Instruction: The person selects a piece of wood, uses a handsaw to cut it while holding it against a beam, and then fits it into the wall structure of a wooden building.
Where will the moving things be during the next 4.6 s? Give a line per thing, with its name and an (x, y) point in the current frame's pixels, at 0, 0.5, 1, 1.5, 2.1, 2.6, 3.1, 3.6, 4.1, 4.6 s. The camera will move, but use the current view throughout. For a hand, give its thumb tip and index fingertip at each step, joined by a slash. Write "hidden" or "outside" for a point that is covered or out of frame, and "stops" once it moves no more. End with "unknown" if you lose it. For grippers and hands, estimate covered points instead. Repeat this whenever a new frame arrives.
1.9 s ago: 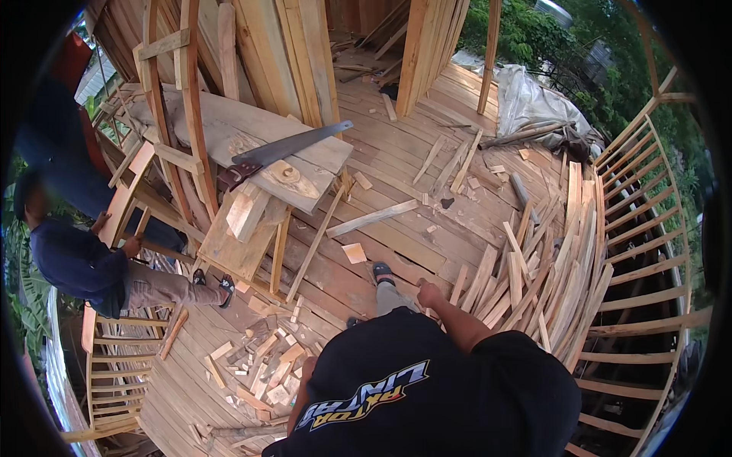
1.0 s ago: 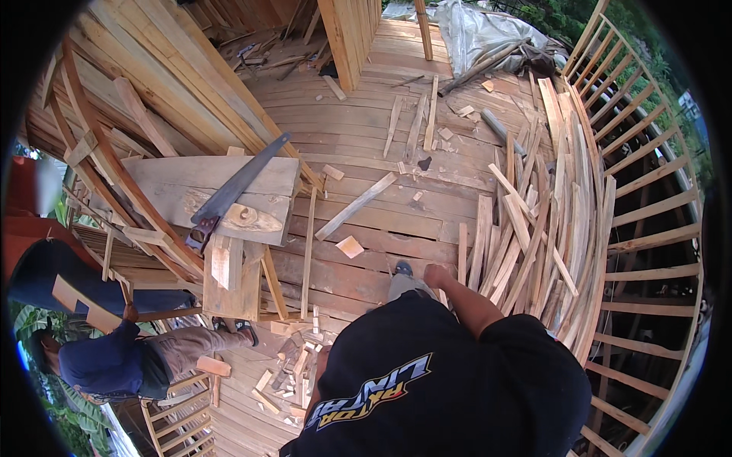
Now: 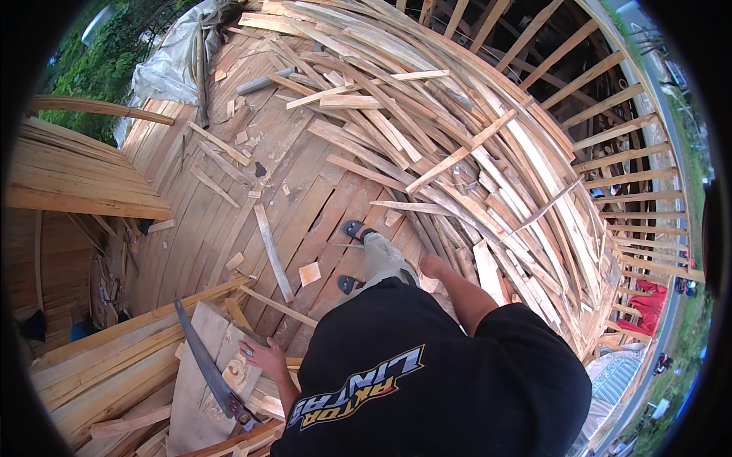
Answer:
long greyish tapered wooden batten: (417, 189) (417, 189) (417, 189) (417, 189) (417, 189) (417, 189) (436, 198) (409, 190) (392, 196) (385, 222)
left hand: (268, 341)/(244, 338) (265, 344)/(241, 335) (263, 343)/(238, 334) (264, 347)/(237, 334) (265, 349)/(240, 339) (303, 345)/(289, 331) (343, 331)/(332, 331) (355, 329)/(344, 331) (368, 301)/(357, 301) (369, 275)/(362, 273)
right hand: (421, 266)/(426, 267) (405, 271)/(407, 273) (409, 290)/(412, 291) (408, 293)/(409, 292) (425, 282)/(426, 282) (439, 237)/(439, 239) (444, 216)/(447, 209) (446, 213)/(448, 207) (448, 229)/(447, 218) (447, 248)/(443, 239)

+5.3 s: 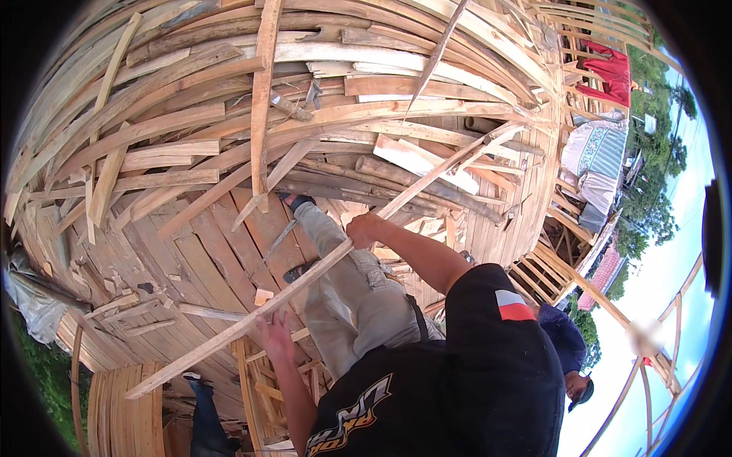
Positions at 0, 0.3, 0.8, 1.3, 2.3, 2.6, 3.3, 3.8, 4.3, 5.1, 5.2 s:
long greyish tapered wooden batten: (341, 250) (337, 247) (349, 262) (341, 282) (391, 261) (366, 265) (311, 310) (212, 402) (156, 390) (170, 327) (169, 327)
left hand: (255, 318)/(260, 307) (246, 308)/(251, 300) (252, 332)/(254, 318) (213, 363)/(217, 343) (148, 445)/(138, 409) (153, 418)/(149, 394) (83, 432)/(75, 411) unknown
right hand: (358, 245)/(356, 236) (355, 246)/(351, 229) (366, 264)/(366, 237) (368, 257)/(371, 223) (454, 194)/(444, 190) (427, 205)/(418, 202) (394, 249)/(379, 242) (314, 336)/(301, 331) (291, 295)/(275, 283) (279, 291)/(275, 296) (278, 292)/(273, 294)

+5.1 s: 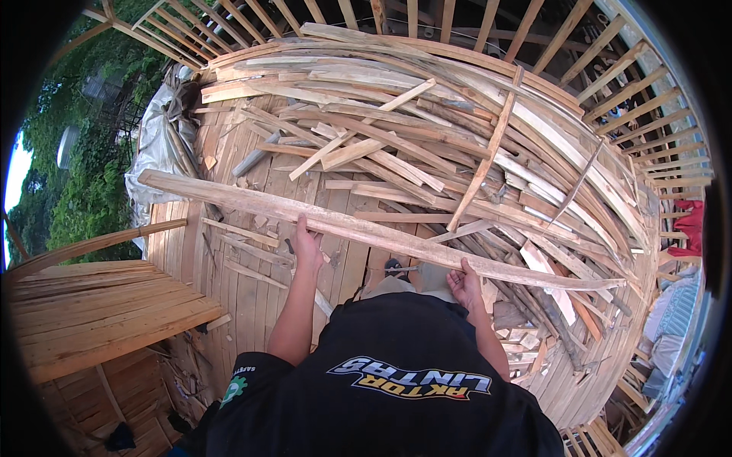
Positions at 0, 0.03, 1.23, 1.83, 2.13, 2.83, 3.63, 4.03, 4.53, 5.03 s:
long greyish tapered wooden batten: (372, 234) (373, 232) (446, 224) (443, 195) (482, 153) (502, 116) stops
long flat reddish tapered plank: (486, 210) (486, 210) (486, 210) (486, 210) (486, 210) (486, 210) (486, 210) (478, 217) (474, 221) (491, 216)
left hand: (301, 215)/(305, 212) (299, 212)/(304, 209) (248, 138)/(255, 143) (250, 143)/(262, 149) (289, 110)/(300, 112) (349, 66)/(353, 72) (375, 176)/(378, 170) (358, 203)/(366, 187) (350, 200)/(355, 193) (354, 205)/(357, 191)
right hand: (464, 258)/(457, 264) (464, 257)/(455, 262) (443, 228)/(442, 230) (447, 206)/(446, 209) (491, 175)/(488, 174) (451, 209)/(451, 210) (354, 242)/(361, 243) (352, 249)/(359, 250) (347, 244)/(354, 246) (383, 221)/(377, 215)

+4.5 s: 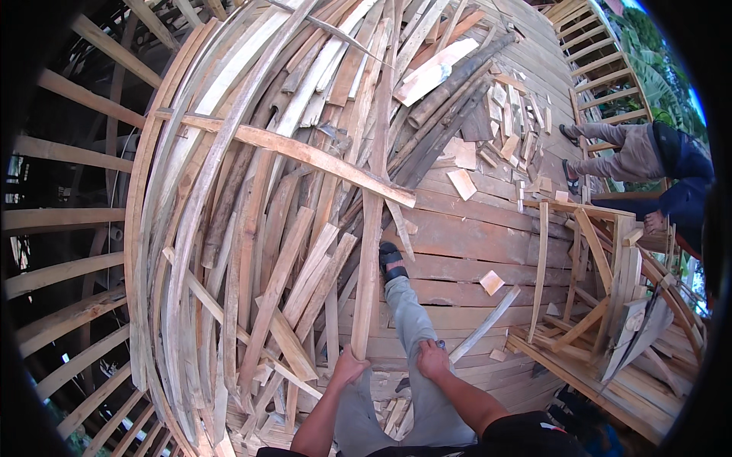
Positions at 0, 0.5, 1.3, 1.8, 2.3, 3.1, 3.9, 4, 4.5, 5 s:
long flat reddish tapered plank: (376, 177) (385, 158) (401, 171) (411, 180) (462, 190) (403, 165) (398, 149) (405, 142) (393, 128) (444, 146)
left hand: (367, 362)/(353, 353) (391, 380)/(363, 371) (401, 388)/(379, 374) (393, 389)/(375, 372) (460, 396)/(445, 371) (415, 455)/(374, 407) outside outside outside outside
right hand: (421, 354)/(422, 344) (399, 326)/(387, 330) (407, 311)/(383, 313) (402, 305)/(373, 316) (496, 304)/(466, 316) (415, 273)/(381, 275) (481, 303)/(402, 285) (521, 292)/(425, 264) (412, 328)/(415, 279) (438, 341)/(440, 332)

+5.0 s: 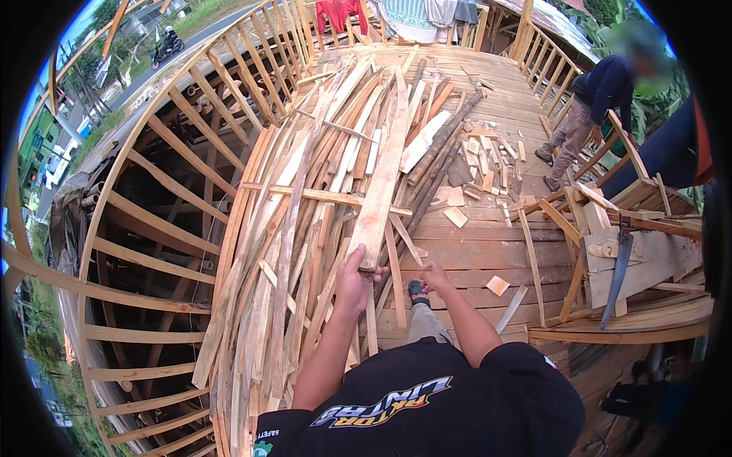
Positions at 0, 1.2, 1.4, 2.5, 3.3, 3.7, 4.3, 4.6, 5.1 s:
long flat reddish tapered plank: (387, 171) (360, 225) (350, 229) (352, 243) (356, 218) (369, 205) (409, 180) (414, 176) (408, 157)
left hand: (360, 246)/(374, 251) (295, 389)/(303, 383) (286, 384)/(294, 377) (297, 386)/(303, 379) (326, 265)/(314, 258) (342, 278)/(335, 277) (387, 267)/(388, 273) (397, 264)/(400, 270) (400, 175)/(379, 168)
right hand: (420, 274)/(423, 271) (362, 238)/(355, 246) (360, 231)/(348, 239) (352, 261)/(346, 269) (326, 282)/(325, 288) (457, 265)/(455, 265) (481, 264)/(478, 266) (422, 236)/(414, 237) (406, 233)/(400, 234)

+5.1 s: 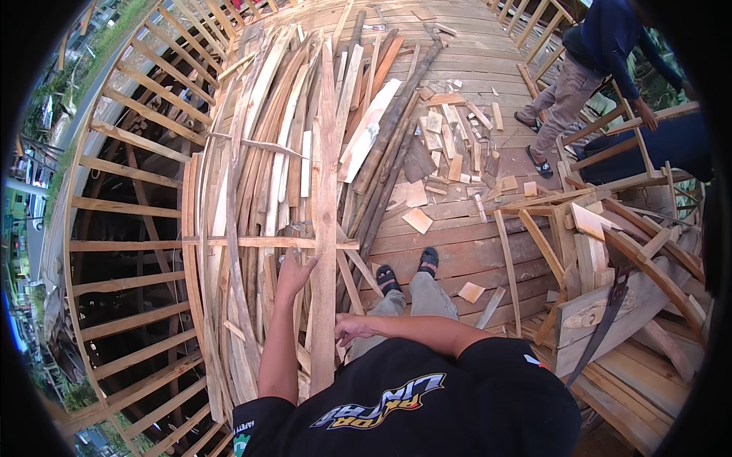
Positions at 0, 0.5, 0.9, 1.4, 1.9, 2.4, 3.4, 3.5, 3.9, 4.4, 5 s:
handsaw with dark red handle: (609, 318) (609, 318) (609, 318) (609, 287) (624, 309) (553, 120) (334, 146) (336, 149) (344, 141) (327, 142) (309, 134)
long flat reddish tapered plank: (326, 223) (328, 213) (320, 195) (321, 212) (268, 225) (259, 238) (274, 214) (275, 216) (286, 212) (288, 215) (280, 262)
left hand: (316, 262)/(292, 248) (336, 248)/(318, 228) (331, 226)/(305, 206) (327, 267)/(299, 238) (264, 282)/(247, 259) (255, 280)/(243, 265) (268, 276)/(250, 262) (273, 275)/(252, 260) (286, 267)/(264, 252) (282, 281)/(267, 272) (287, 203)/(273, 213)
right hand: (334, 336)/(330, 332) (417, 276)/(417, 265) (613, 278)/(622, 284) (617, 270)/(619, 281) (642, 277)/(643, 282) (668, 140)/(645, 107) (395, 112)/(395, 114) (399, 113)/(399, 113) (416, 110)/(411, 109) (409, 132)/(396, 124) (381, 130)/(376, 124)

